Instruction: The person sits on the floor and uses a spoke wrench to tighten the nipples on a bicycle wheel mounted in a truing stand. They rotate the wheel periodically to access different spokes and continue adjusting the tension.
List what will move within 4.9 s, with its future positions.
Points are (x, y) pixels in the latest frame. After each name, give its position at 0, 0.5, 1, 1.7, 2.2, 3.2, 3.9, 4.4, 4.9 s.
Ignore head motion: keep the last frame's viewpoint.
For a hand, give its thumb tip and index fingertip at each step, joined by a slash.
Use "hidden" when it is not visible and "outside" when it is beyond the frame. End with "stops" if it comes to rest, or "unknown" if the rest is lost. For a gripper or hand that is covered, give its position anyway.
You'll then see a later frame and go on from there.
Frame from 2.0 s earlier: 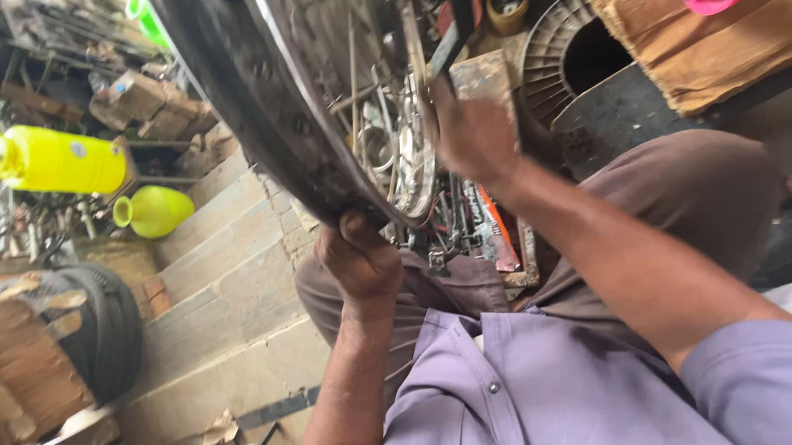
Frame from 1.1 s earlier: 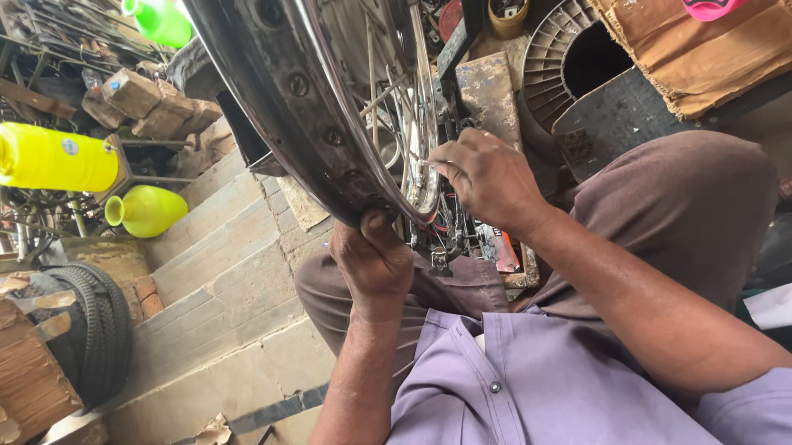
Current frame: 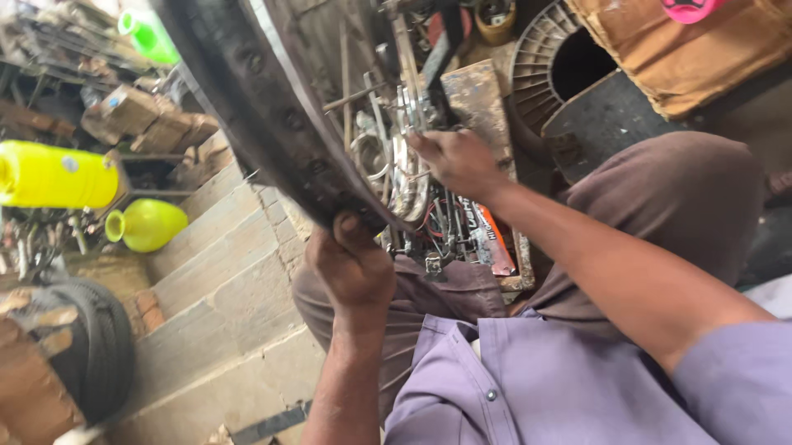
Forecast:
chrome spoked wheel: (309, 93) (321, 85) (321, 89) (319, 94) (302, 102) (339, 78) (300, 63) (319, 73) (320, 82)
small metal spoke wrench: (426, 169) (426, 163) (425, 157) (426, 174) (417, 166) hidden hidden (457, 138) (437, 157)
left hand: (348, 205)/(365, 195) (372, 207)/(382, 200) (371, 212)/(384, 195) (357, 207)/(377, 190) (353, 218)/(373, 203) (384, 209)/(381, 192) (321, 169)/(340, 162) (367, 208)/(371, 193) (364, 212)/(373, 201)
right hand: (415, 137)/(429, 162) (457, 89)/(460, 79) (437, 167)/(440, 154) (432, 174)/(454, 169) (427, 168)/(427, 164) (426, 179)/(441, 174) (435, 183)/(442, 180) (466, 149)/(487, 145) (445, 167)/(462, 163)

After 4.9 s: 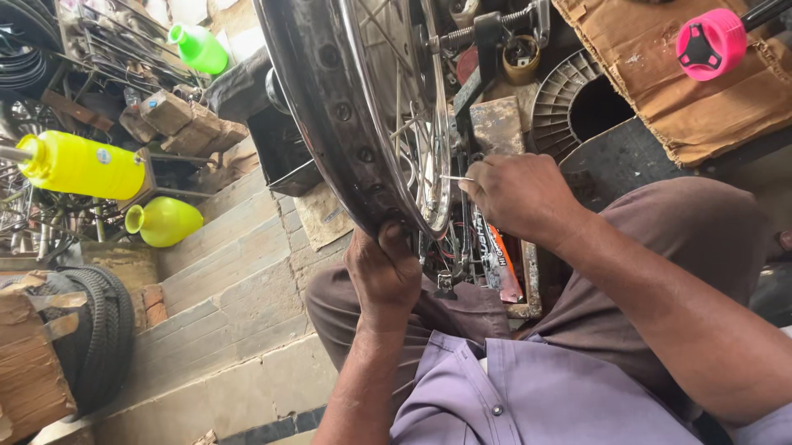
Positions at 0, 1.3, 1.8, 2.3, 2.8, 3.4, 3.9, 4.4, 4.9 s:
chrome spoked wheel: (365, 99) (357, 85) (363, 93) (371, 89) (362, 77) (369, 87) (376, 111) (397, 109) (395, 111)
small metal spoke wrench: (458, 179) (449, 193) (447, 180) (454, 191) (461, 202) (485, 137) (473, 157) stops
left hand: (389, 218)/(396, 211) (383, 211)/(392, 199) (399, 217)/(403, 206) (412, 218)/(414, 206) (385, 212)/(392, 204) (396, 207)/(398, 201) (363, 206)/(371, 219) (412, 252)/(401, 231) (418, 244)/(410, 228)
right hand: (465, 188)/(480, 187) (452, 189)/(469, 193) (457, 187)/(473, 190) (449, 195)/(460, 195) (459, 205)/(482, 203) (488, 148)/(492, 134) (479, 164)/(488, 165) (473, 167)/(483, 171) (474, 169)/(482, 172)

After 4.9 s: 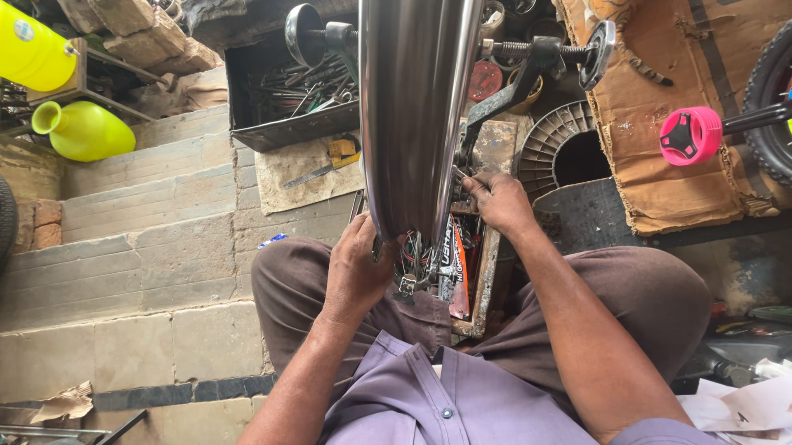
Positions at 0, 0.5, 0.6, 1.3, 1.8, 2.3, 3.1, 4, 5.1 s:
chrome spoked wheel: (415, 99) (414, 100) (415, 101) (413, 100) (411, 100) (409, 101) (407, 106) (408, 94) (435, 71)
left hand: (398, 236)/(394, 219) (402, 234)/(395, 216) (403, 235)/(396, 219) (407, 236)/(404, 223) (408, 235)/(403, 220) (406, 237)/(401, 224) (372, 182)/(371, 185) (396, 225)/(400, 219) (396, 152)/(398, 157)
right hand: (462, 180)/(467, 186) (463, 180)/(467, 185) (463, 179)/(467, 186) (463, 180)/(468, 188) (464, 179)/(467, 192) (464, 179)/(467, 190) (464, 181)/(471, 186) (455, 174)/(442, 170) (451, 172)/(460, 193)

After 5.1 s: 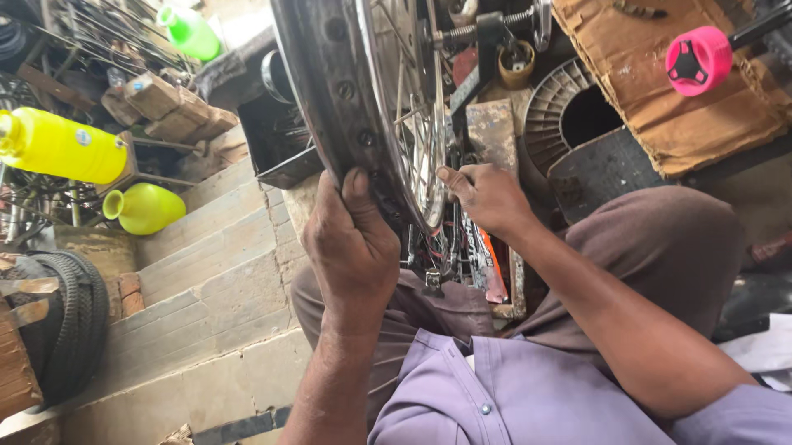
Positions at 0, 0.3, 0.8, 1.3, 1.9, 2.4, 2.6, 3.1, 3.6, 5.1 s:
chrome spoked wheel: (371, 93) (364, 95) (363, 103) (363, 107) (359, 118) (364, 102) (365, 97) (356, 90) (361, 92) (359, 84)
small metal spoke wrench: hidden hidden (441, 189) hidden hidden hidden hidden hidden (437, 172) (457, 193)
left hand: (354, 176)/(362, 178) (364, 204)/(371, 193) (370, 212)/(375, 200) (389, 230)/(393, 218) (379, 221)/(387, 210) (353, 179)/(364, 179) (350, 175)/(358, 176) (368, 209)/(374, 198) (377, 216)/(382, 209) (363, 191)/(365, 199)
right hand: (437, 171)/(453, 188) (442, 177)/(451, 183) (445, 182)/(433, 180) (433, 155)/(432, 157) (426, 170)/(429, 169) (444, 151)/(439, 148) (443, 156)/(448, 152) (440, 149)/(470, 170) (449, 171)/(439, 171) (453, 154)/(474, 157)

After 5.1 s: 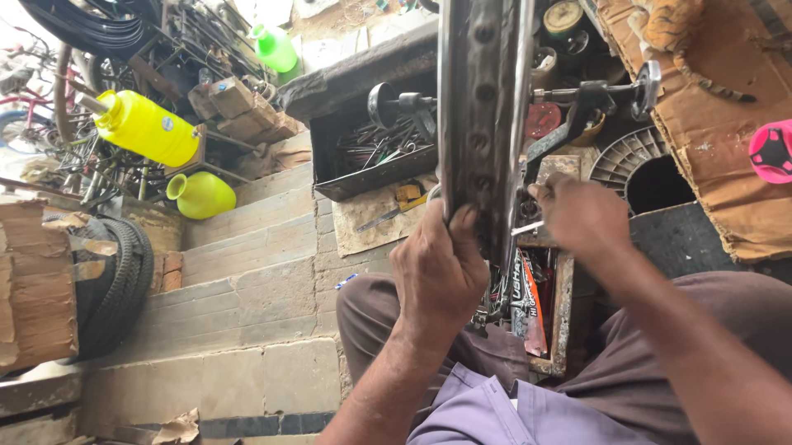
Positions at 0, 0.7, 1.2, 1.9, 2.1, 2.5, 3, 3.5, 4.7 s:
chrome spoked wheel: (485, 109) (470, 114) (471, 122) (496, 112) (482, 112) (476, 128) (468, 137) (485, 131) (464, 117)
small metal spoke wrench: (527, 227) (516, 214) (513, 225) (507, 242) (530, 229) (498, 222) hidden hidden hidden
left hand: (467, 206)/(461, 214) (464, 245)/(464, 238) (466, 243)/(469, 242) (450, 138)/(455, 164) (451, 194)/(460, 207) (454, 226)/(460, 219) (461, 239)/(464, 237) (449, 125)/(455, 175) (461, 218)/(463, 224)
right hand: (533, 189)/(550, 195) (522, 205)/(523, 220) (515, 199)/(520, 213) (517, 189)/(517, 199) (554, 198)/(529, 220) (501, 218)/(491, 213) (512, 205)/(508, 203) (526, 163)/(515, 185) (521, 207)/(519, 196)

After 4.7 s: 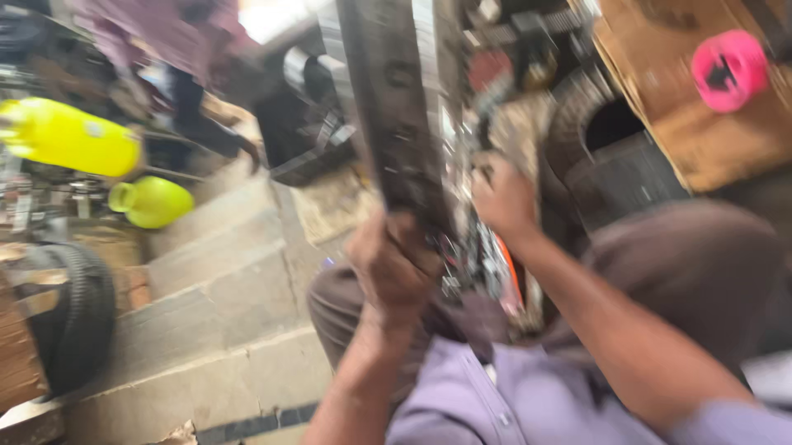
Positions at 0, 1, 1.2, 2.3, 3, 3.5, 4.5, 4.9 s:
chrome spoked wheel: (396, 99) (423, 88) (428, 87) (424, 99) (425, 100) (441, 115) (407, 89) (399, 101)
small metal spoke wrench: hidden (486, 197) (476, 190) (479, 208) (479, 216) (478, 211) (476, 201) (460, 205)
left hand: (409, 210)/(414, 215) (424, 215)/(431, 204) (423, 218)/(431, 211) (394, 177)/(404, 196) (418, 211)/(426, 211) (437, 207)/(434, 213) (410, 243)/(420, 231) (419, 246)/(429, 239)
right hand: (479, 179)/(477, 168) (496, 197)/(486, 194) (480, 191)/(472, 187) (480, 170)/(477, 176) (483, 213)/(479, 215) (488, 196)/(491, 179) (486, 201)/(478, 207) (469, 205)/(463, 199)

